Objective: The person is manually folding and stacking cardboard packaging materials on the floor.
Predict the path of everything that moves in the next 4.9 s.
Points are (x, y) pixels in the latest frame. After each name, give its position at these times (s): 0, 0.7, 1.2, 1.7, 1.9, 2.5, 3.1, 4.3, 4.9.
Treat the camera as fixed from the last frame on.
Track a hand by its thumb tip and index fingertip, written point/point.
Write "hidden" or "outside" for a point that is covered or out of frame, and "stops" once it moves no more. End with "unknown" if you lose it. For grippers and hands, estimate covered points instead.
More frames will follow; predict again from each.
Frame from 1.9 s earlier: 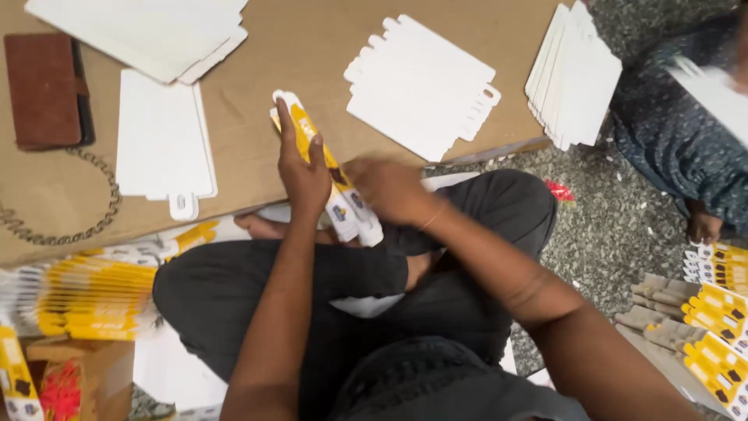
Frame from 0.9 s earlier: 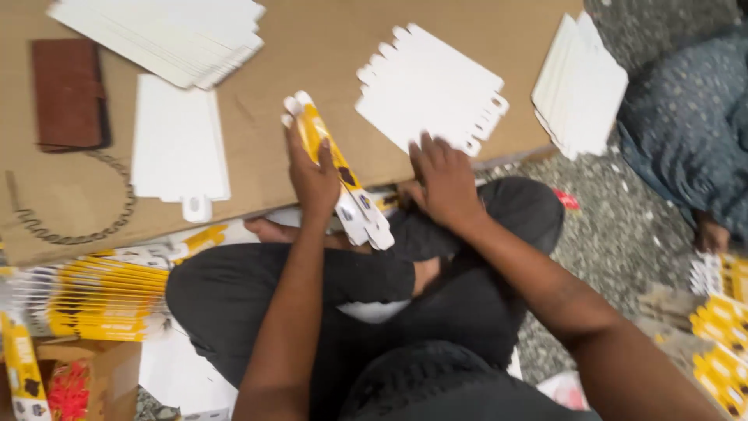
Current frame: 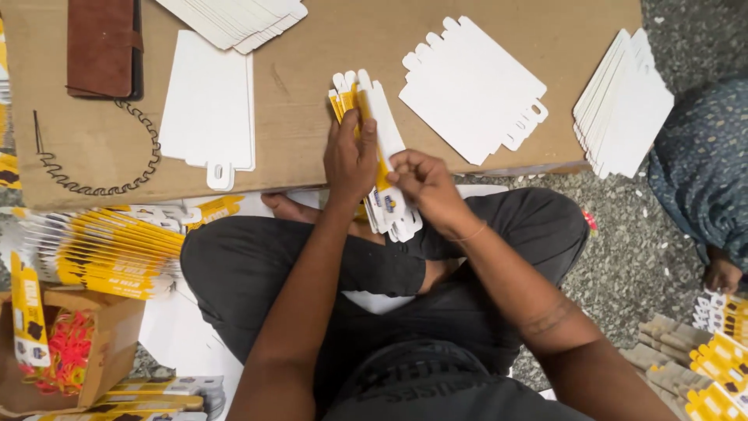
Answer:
bundle of folded yellow-and-white cartons: (372, 158) (369, 163) (367, 167) (379, 160) (370, 162) (360, 169) (388, 170) (383, 167) (376, 172)
flat carton blank with white back: (465, 99) (463, 96) (432, 149) (437, 149) (434, 120) (361, 167) hidden hidden hidden
flat carton blank with white back: hidden hidden (510, 90) (510, 90) (510, 90) (510, 90) (427, 141) hidden hidden
flat carton blank with white back: hidden hidden hidden hidden hidden hidden (468, 125) (389, 146) hidden
flat carton blank with white back: hidden hidden hidden hidden hidden hidden (495, 106) (495, 106) (404, 138)
left hand: (370, 120)/(362, 109) (362, 130)/(340, 91) (369, 130)/(362, 120) (369, 122)/(348, 84) (366, 127)/(374, 118) (367, 129)/(345, 93) (376, 133)/(383, 132) (373, 137)/(348, 106) (373, 135)/(377, 135)
right hand: (391, 175)/(390, 169) (427, 171)/(431, 140) (382, 172)/(400, 139) (425, 189)/(428, 160) (432, 156)/(432, 153) (391, 185)/(393, 147) (424, 171)/(428, 164) (398, 191)/(405, 148) (419, 159)/(421, 158)

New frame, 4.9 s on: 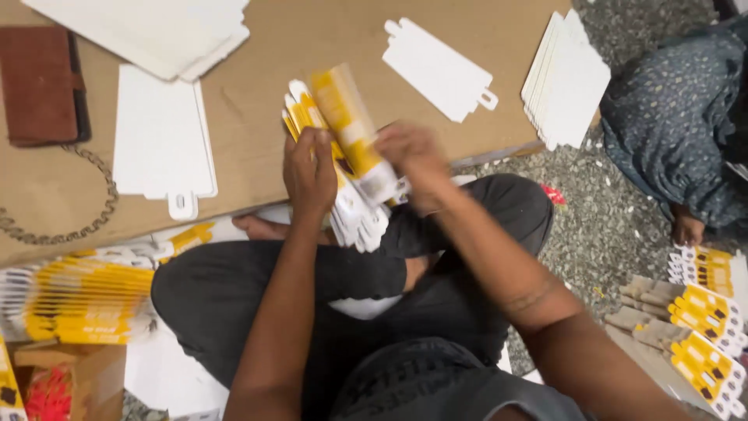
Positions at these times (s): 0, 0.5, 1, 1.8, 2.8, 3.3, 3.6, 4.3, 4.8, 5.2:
bundle of folded yellow-and-white cartons: (332, 170) (341, 162) (339, 163) (343, 171) (342, 110) (351, 127) (361, 119) (353, 106) (349, 125) (341, 106)
flat carton blank with white back: (438, 69) (438, 69) (364, 142) hidden hidden hidden hidden hidden hidden hidden
left hand: (323, 133)/(329, 133) (332, 136)/(285, 96) (336, 132)/(337, 127) (329, 143)/(298, 108) (315, 135)/(289, 100) (340, 142)/(315, 111) (348, 136)/(320, 103) (349, 137)/(331, 111) (334, 131)/(322, 96) (323, 128)/(311, 102)
right hand: (372, 152)/(375, 151) (384, 166)/(380, 160) (372, 160)/(373, 151) (355, 188)/(342, 168) (377, 135)/(376, 93) (371, 150)/(376, 105) (372, 140)/(390, 105) (370, 138)/(397, 110) (371, 156)/(380, 87) (367, 148)/(382, 105)

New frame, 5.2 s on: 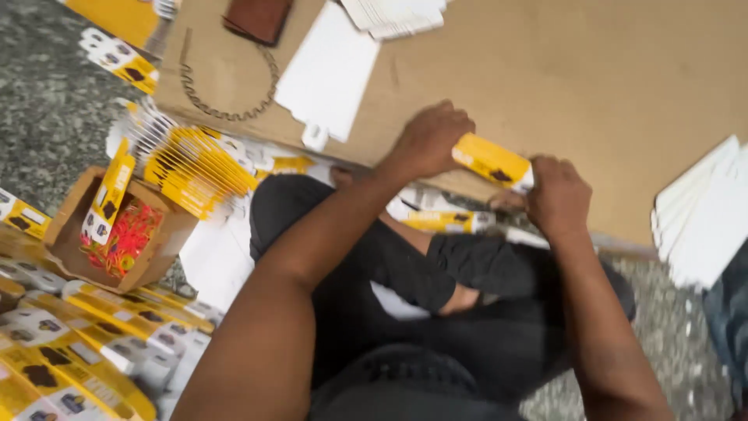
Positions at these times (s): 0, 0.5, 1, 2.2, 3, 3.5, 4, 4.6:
bundle of folded yellow-and-white cartons: (493, 163) (516, 136) (485, 142) (486, 127) (487, 125) (487, 124) (504, 142) (472, 194)
fanned bundle of yellow-and-white cartons: (187, 164) (187, 164) (187, 164) (141, 158) (123, 144) (120, 140) (108, 136) (508, 141)
left hand: (466, 173)/(471, 147) (423, 167)/(419, 118) (271, 299)/(265, 281) (198, 145)/(124, 163) (175, 142)/(116, 137) (160, 142)/(84, 136) (170, 164)/(101, 129) (465, 166)/(478, 120)
right hand: (495, 207)/(531, 179) (507, 172)/(539, 178) (488, 165)/(516, 168) (492, 153)/(520, 163) (493, 157)/(523, 167) (495, 153)/(524, 164) (515, 172)/(541, 177) (482, 205)/(499, 182)

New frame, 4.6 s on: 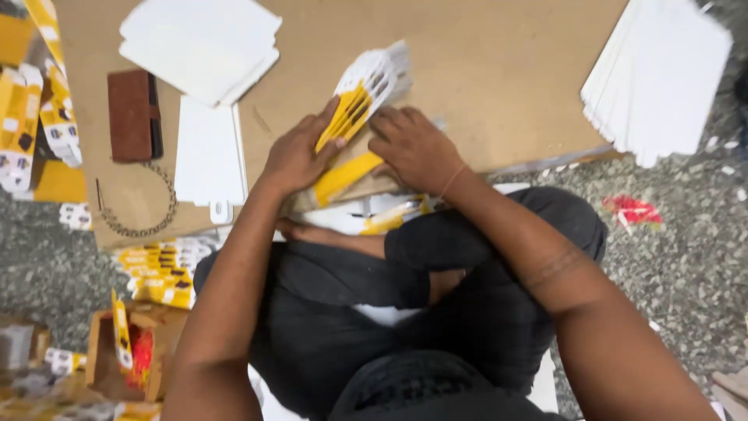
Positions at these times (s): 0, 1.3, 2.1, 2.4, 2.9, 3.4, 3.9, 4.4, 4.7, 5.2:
bundle of folded yellow-and-white cartons: (356, 173) (375, 137) (390, 121) (385, 111) (379, 114) (364, 129) (359, 59) (369, 42) (376, 51) (371, 45)
fanned bundle of yellow-and-white cartons: (356, 103) (374, 120) hidden hidden hidden hidden hidden hidden hidden hidden
loose bunch of yellow-and-white cartons: (161, 271) (161, 271) (161, 271) (161, 271) (161, 271) (161, 271) (161, 271) (161, 271) (161, 271) (97, 239)
left hand: (347, 146)/(333, 92) (361, 166)/(333, 123) (365, 166)/(330, 98) (364, 164)/(334, 98) (361, 158)/(336, 104) (358, 157)/(343, 115) (111, 259)/(99, 253) (173, 238)/(151, 275) (160, 235)/(133, 272) (151, 212)/(112, 227)
right hand: (376, 177)/(378, 146) (376, 166)/(370, 96) (425, 93)/(407, 62) (428, 86)/(413, 55) (411, 100)/(414, 56) (368, 161)/(376, 105) (376, 105)/(419, 68) (393, 91)/(430, 62) stops

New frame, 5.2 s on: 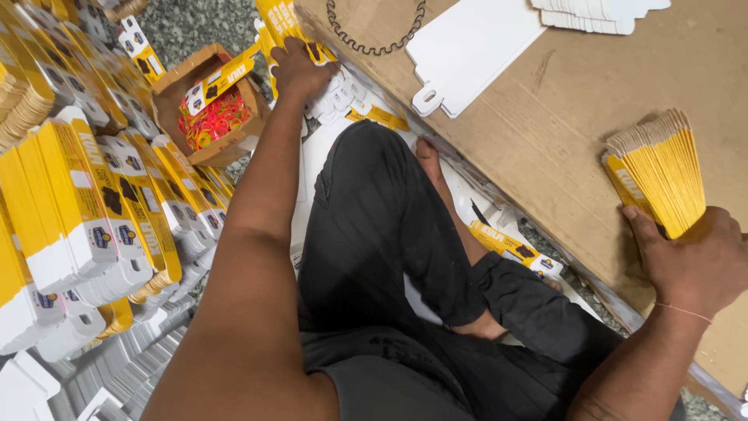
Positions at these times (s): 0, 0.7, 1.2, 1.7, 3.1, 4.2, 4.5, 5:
bundle of folded yellow-and-white cartons: (662, 179) (660, 176) (660, 174) (662, 174) (663, 172) outside (714, 232) (746, 280)
loose bunch of yellow-and-white cartons: (292, 44) (287, 32) (285, 46) (286, 45) (284, 38) (257, 25) (551, 91) (596, 115)
left hand: (337, 70)/(299, 44) (311, 56)/(263, 20) (284, 63)/(275, 49) (330, 57)/(274, 37) (298, 67)/(274, 55) (301, 91)/(271, 71) (492, 136)/(508, 109) (588, 172)/(594, 136)
right hand: (633, 227)/(692, 241) (635, 226)/(690, 239) (633, 224)/(693, 238) (636, 226)/(690, 241) (636, 225)/(695, 240) (731, 236)/(707, 216) (734, 251)/(669, 226) outside/(708, 258)

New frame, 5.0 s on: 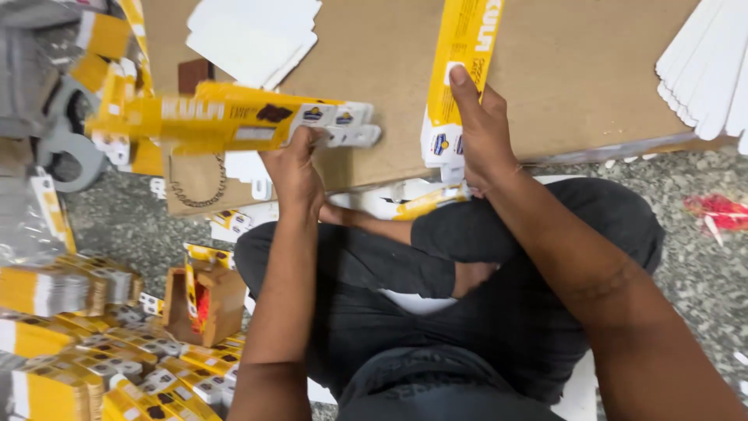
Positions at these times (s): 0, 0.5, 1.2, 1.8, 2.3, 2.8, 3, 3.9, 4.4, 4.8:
bundle of folded yellow-and-white cartons: (462, 70) (451, 69) (444, 79) (428, 95) (421, 111) (402, 129) (405, 133) (449, 121) (447, 108) (437, 124)
loose bunch of yellow-and-white cartons: (240, 119) (323, 103) (424, 132) hidden hidden hidden hidden hidden hidden hidden
left hand: (309, 130)/(287, 108) (343, 140)/(306, 112) (447, 153)/(399, 95) (389, 81)/outside (388, 155)/(365, 65) (408, 185)/(359, 101) (406, 181)/(367, 103) (422, 179)/(386, 98) (417, 173)/(384, 99) (414, 170)/(387, 105)
right hand: (456, 74)/(436, 82) (425, 97)/(457, 84) (419, 116)/(480, 75) (439, 145)/(467, 74) (444, 152)/(446, 79) (418, 170)/(390, 95) (420, 175)/(389, 98) (521, 114)/(534, 53) (505, 62)/(516, 7) (478, 110)/(482, 48)

